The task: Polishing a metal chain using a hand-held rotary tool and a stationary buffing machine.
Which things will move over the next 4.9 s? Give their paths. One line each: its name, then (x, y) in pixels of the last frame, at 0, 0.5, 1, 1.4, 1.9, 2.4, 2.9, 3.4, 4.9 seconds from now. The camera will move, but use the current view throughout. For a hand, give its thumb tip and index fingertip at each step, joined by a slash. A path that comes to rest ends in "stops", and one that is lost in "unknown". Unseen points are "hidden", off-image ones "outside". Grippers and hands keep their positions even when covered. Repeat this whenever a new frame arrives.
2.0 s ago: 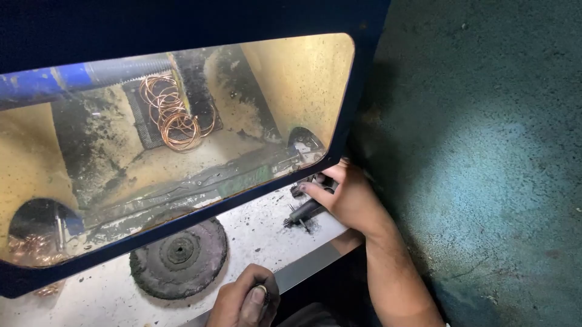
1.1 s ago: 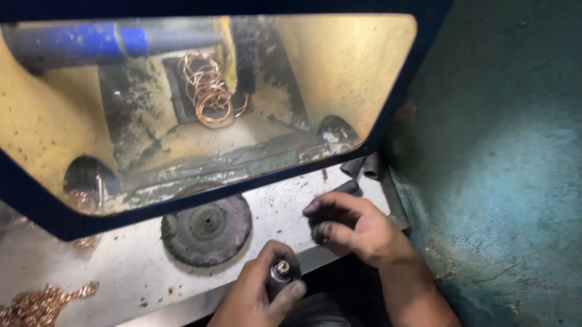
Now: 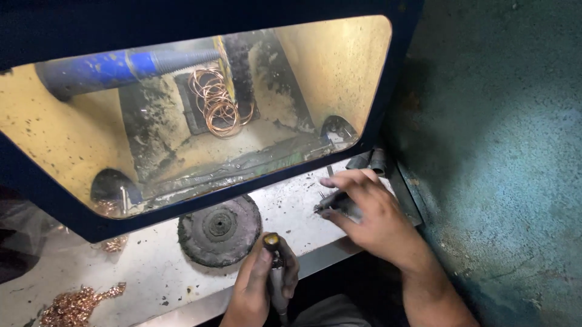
grey rotary tool handpiece: (276, 277) (274, 278) (278, 281) (288, 281) (296, 272) (296, 267) (298, 265) (289, 269) (325, 208)
small yellow and black polishing bit: (271, 241) (258, 239) (262, 239) (283, 238) (296, 236) (297, 233) (301, 230) (287, 229) (295, 178)
black-handled chuck key: (333, 200) (339, 218) (310, 257) (330, 256) (344, 262) (332, 258) (331, 258) (349, 228) (355, 194)
left hand: (268, 246)/(291, 262) (258, 251)/(281, 254) (263, 251)/(286, 253) (287, 254)/(303, 243) (301, 260)/(303, 247) (302, 255)/(308, 231) (304, 255)/(307, 228) (288, 245)/(304, 261) (232, 128)/(226, 126)
right hand: (322, 217)/(323, 183) (336, 231)/(329, 208) (312, 265)/(314, 247) (321, 258)/(326, 242) (325, 275)/(331, 255) (327, 266)/(327, 248) (322, 270)/(326, 248) (331, 231)/(336, 219) (334, 218)/(324, 189)

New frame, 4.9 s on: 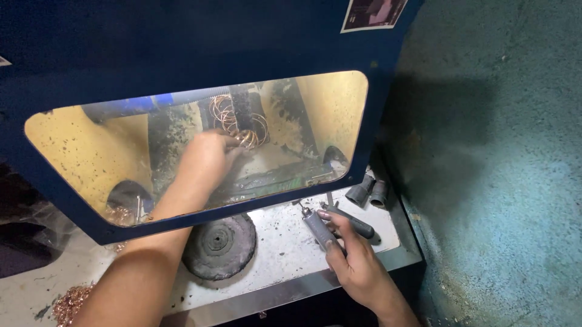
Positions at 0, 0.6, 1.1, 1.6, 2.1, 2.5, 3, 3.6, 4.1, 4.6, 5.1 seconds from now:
grey rotary tool handpiece: (322, 233) (323, 233) (322, 234) (322, 235) (321, 238) (324, 236) (327, 231) (316, 224) (308, 236) (295, 236) (300, 235)
small yellow and black polishing bit: (296, 202) (297, 202) (297, 203) (296, 204) (295, 206) (303, 205) hidden hidden (282, 225) (270, 241) (274, 239)
rose-gold bangle: hidden (229, 157) (238, 159) (231, 232) (247, 242) (248, 237) (250, 236) (273, 221) (247, 245) stops
left hand: (243, 149)/(239, 147) (238, 181)/(223, 181) (240, 183)/(233, 181) (240, 251)/(226, 245) (248, 273)/(247, 219) (262, 259)/(251, 220) (259, 255)/(248, 217) (282, 243)/(273, 196) (254, 266)/(254, 221) (251, 261)/(253, 220) (248, 261)/(249, 221)
right hand: (329, 244)/(323, 214) (330, 243)/(324, 214) (330, 243)/(323, 216) (329, 244)/(323, 216) (328, 248)/(323, 219) (319, 248)/(327, 219) (322, 240)/(331, 215) (311, 235)/(322, 211) (309, 246)/(309, 224) (287, 244)/(291, 227) (290, 242)/(295, 223)

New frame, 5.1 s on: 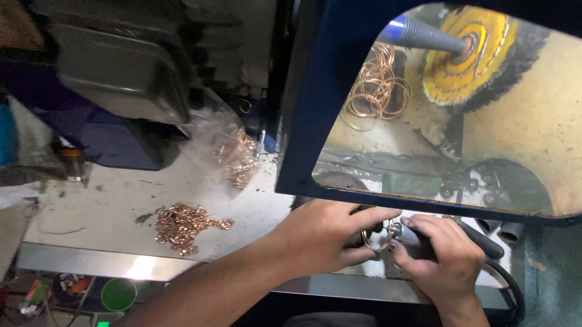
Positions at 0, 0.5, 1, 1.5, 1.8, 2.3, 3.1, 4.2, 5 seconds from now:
grey rotary tool handpiece: (411, 236) (418, 235) (422, 225) (424, 227) (421, 225) (429, 242) (407, 241) stops
small yellow and black polishing bit: (376, 227) (380, 216) (390, 201) (391, 204) (391, 203) (391, 216) hidden hidden hidden
left hand: (374, 251)/(397, 213) (371, 256)/(400, 215) (389, 264)/(400, 202) (381, 270)/(392, 206) (376, 274)/(396, 212) (380, 257)/(400, 221) (363, 255)/(394, 221) (367, 251)/(397, 218) (366, 250)/(394, 214)
right hand: (395, 238)/(409, 222) (402, 235)/(415, 215) (406, 231)/(421, 204) (405, 226)/(427, 210) (405, 225)/(424, 210) (411, 236)/(432, 225) (392, 240)/(400, 228) stops

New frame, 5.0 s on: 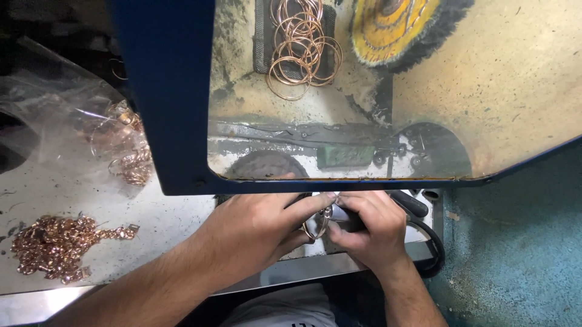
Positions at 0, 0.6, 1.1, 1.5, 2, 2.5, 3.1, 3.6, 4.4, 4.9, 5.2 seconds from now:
grey rotary tool handpiece: (343, 215) (343, 216) (344, 215) (342, 214) (342, 214) (344, 215) (357, 216) (344, 215) (344, 219) (380, 209) (377, 207)
left hand: (303, 235)/(328, 194) (304, 236)/(331, 196) (304, 236)/(331, 199) (305, 235)/(332, 197) (309, 236)/(335, 199) (312, 231)/(335, 194) (298, 245)/(333, 202) (313, 240)/(331, 196) (307, 242)/(335, 207) (310, 236)/(329, 195) (312, 237)/(331, 197)
right hand: (327, 215)/(339, 202) (329, 214)/(338, 202) (328, 215)/(339, 202) (331, 215)/(338, 200) (330, 215)/(339, 202) (328, 216)/(339, 201) (338, 229)/(354, 202) (327, 216)/(340, 201) (326, 218)/(336, 203) (358, 219)/(386, 201) (359, 213)/(383, 200)

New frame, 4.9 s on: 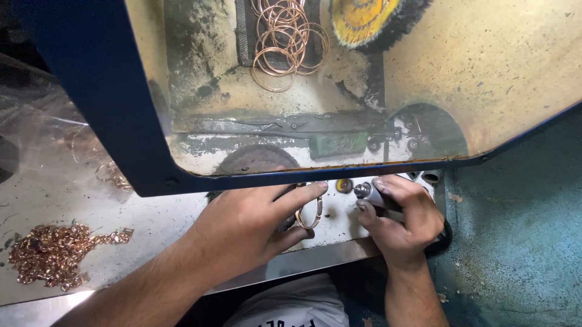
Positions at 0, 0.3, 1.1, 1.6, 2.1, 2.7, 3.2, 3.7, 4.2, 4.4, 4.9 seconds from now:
grey rotary tool handpiece: (376, 197) (373, 195) (364, 248) (310, 256) (311, 246) (309, 243) (317, 249) (331, 261) (333, 265) (363, 294) (380, 292)
small yellow and black polishing bit: (344, 185) (341, 184) (353, 227) (286, 212) (287, 190) (283, 190) (294, 202) (313, 218) (321, 228) (371, 279) (393, 283)
rose-gold bangle: (308, 207) (310, 206) (290, 188) stops
left hand: (305, 229)/(321, 186) (307, 230)/(323, 188) (314, 264)/(306, 248) (320, 276)/(301, 232) (324, 259)/(313, 228) (323, 258)/(314, 225) (333, 266)/(323, 233) (344, 277)/(340, 243) (346, 282)/(349, 251) (381, 304)/(376, 288) (380, 304)/(395, 289)
right hand: (354, 208)/(382, 188) (354, 203)/(378, 188) (364, 264)/(361, 235) (385, 248)/(396, 208) (406, 176)/(409, 159) (402, 148)/(406, 152) (387, 152)/(389, 144) (393, 149)/(396, 149) (402, 226)/(414, 205) (430, 239)/(440, 220) (466, 270)/(470, 266)

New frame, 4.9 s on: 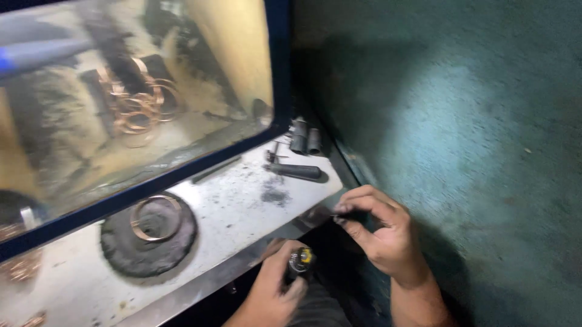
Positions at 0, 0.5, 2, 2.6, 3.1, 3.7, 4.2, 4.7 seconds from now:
grey rotary tool handpiece: (295, 270) (288, 266) (213, 261) (205, 268) (210, 263) (211, 267) (216, 269) (220, 258)
small yellow and black polishing bit: (305, 256) (288, 248) (205, 234) (190, 235) (210, 242) (204, 245) (211, 246) (216, 232)
black-handled chuck key: (296, 171) (290, 170) (264, 231) (255, 227) (260, 238) stops
left hand: (297, 280)/(309, 260) (298, 276)/(309, 252) (204, 255)/(228, 244) (179, 254)/(221, 242) (208, 253)/(233, 264) (204, 253)/(230, 264) (214, 250)/(234, 269) (215, 241)/(234, 264)
right hand: (338, 216)/(340, 211) (275, 141)/(266, 132) (251, 246)/(249, 229) (237, 247)/(237, 223) (247, 252)/(248, 229) (241, 252)/(246, 231) (249, 256)/(248, 223) (246, 245)/(240, 241)

